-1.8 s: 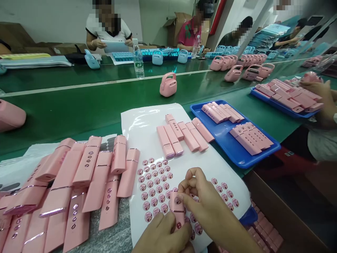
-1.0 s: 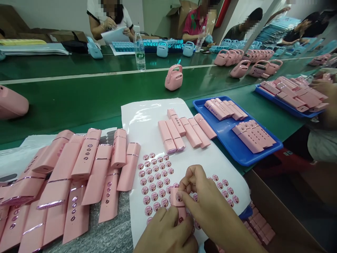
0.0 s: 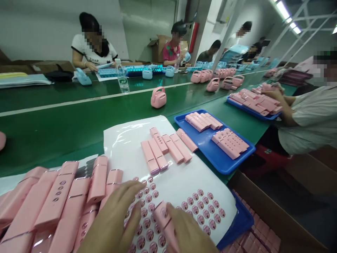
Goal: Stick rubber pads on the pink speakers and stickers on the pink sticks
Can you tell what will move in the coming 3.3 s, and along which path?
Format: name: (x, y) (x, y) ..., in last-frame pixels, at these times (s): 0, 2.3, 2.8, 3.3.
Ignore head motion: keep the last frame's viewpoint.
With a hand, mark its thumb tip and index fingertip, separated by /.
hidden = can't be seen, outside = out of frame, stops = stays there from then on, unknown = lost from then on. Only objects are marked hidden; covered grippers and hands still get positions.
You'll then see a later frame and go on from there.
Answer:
pink stick with metallic band: (167, 226) (222, 149) stops
pink stick with metallic band: (150, 157) hidden hidden (141, 240)
round pink cartoon sticker: hidden (157, 217) (170, 203) (141, 220)
right hand: (181, 226)/(167, 203) (158, 210)/(164, 197) (170, 195)/(179, 185) (147, 210)/(148, 199)

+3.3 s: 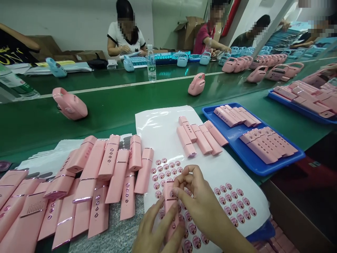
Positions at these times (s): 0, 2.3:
pink stick with metallic band: (172, 209) (249, 142)
left hand: (170, 228)/(183, 221) (197, 153)/(197, 145)
right hand: (178, 187)/(179, 178) (250, 153)/(244, 133)

